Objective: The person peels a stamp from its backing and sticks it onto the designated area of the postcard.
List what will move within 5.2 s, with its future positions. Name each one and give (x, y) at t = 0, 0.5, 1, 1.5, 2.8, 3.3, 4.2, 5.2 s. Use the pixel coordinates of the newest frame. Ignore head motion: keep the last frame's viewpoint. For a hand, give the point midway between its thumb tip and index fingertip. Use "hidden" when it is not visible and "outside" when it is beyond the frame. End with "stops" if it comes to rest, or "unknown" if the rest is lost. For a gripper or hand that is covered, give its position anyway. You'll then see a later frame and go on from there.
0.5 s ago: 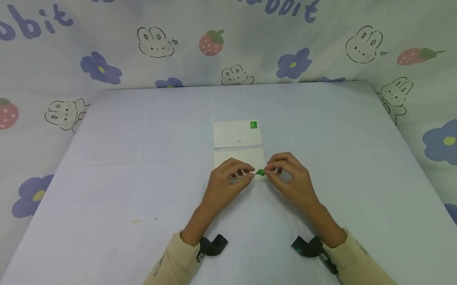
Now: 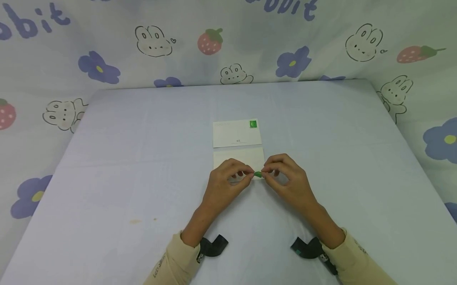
small green stamp: (258, 174) (255, 174) (254, 173) (257, 171) (254, 166) stops
right hand: (255, 176) (257, 173) (253, 179) (254, 176) (258, 169) (254, 172) (251, 173) (259, 166)

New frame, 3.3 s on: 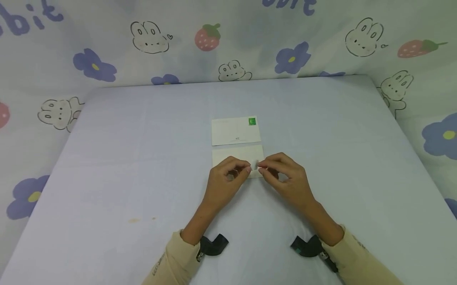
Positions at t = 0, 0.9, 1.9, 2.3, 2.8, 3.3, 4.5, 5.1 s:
small green stamp: (254, 165) (253, 165) (255, 164) (254, 163) (253, 162) (253, 161) (253, 161) (259, 156)
small white stamp backing paper: hidden hidden (261, 164) (276, 157) (273, 162) (276, 158) hidden hidden
right hand: (254, 171) (250, 171) (258, 164) (271, 159) (271, 160) (277, 154) (251, 163) (259, 158)

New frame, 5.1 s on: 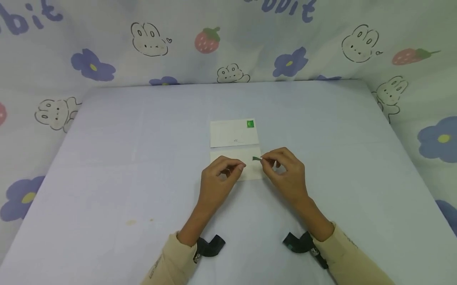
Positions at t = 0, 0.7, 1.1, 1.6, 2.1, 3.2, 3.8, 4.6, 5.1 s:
left hand: (237, 167) (224, 160) (213, 156) (209, 158) (211, 163) (210, 167) stops

